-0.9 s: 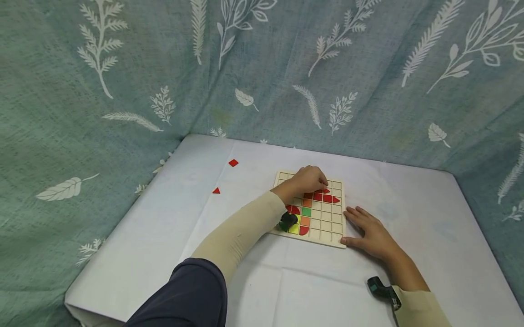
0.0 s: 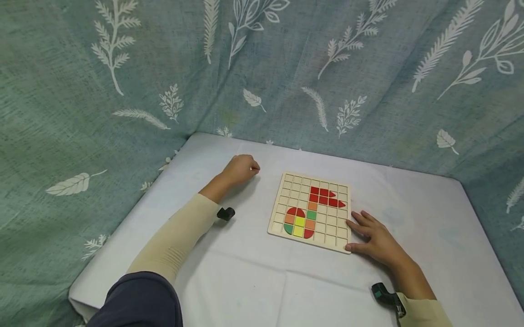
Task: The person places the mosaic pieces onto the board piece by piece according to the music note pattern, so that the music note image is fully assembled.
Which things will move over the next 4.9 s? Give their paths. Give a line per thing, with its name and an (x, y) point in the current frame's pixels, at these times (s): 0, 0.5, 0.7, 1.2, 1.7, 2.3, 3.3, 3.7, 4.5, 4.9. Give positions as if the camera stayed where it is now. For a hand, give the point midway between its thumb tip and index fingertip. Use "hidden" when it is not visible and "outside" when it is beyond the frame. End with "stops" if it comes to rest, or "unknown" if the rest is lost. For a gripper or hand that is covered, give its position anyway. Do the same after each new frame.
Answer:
red square mosaic piece: (239, 163) (239, 163) (239, 163) (239, 163) (241, 162) (253, 163) (269, 164) (285, 170) (316, 181) (317, 182)
left hand: (250, 171) (222, 179) (218, 181) (228, 163) (234, 161) (246, 164) (258, 166) (276, 170) (305, 181) (306, 183)

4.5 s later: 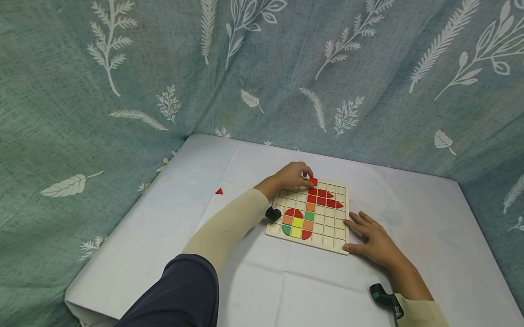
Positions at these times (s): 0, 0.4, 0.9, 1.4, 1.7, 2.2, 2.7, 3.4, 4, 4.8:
red triangle mosaic piece: (219, 192) (219, 192) (219, 192) (219, 192) (219, 192) (219, 192) (219, 192) (219, 192) (220, 190) (229, 185)
left hand: (303, 182) (304, 183) (305, 182) (303, 183) (299, 177) (276, 179) (249, 183) (216, 187) (211, 193) (219, 188)

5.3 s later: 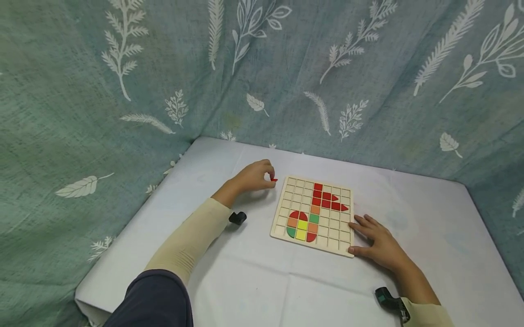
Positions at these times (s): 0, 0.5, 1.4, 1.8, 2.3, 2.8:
red triangle mosaic piece: (273, 180) (308, 182) (331, 188) stops
left hand: (264, 182) (298, 184) (321, 189) (320, 187) stops

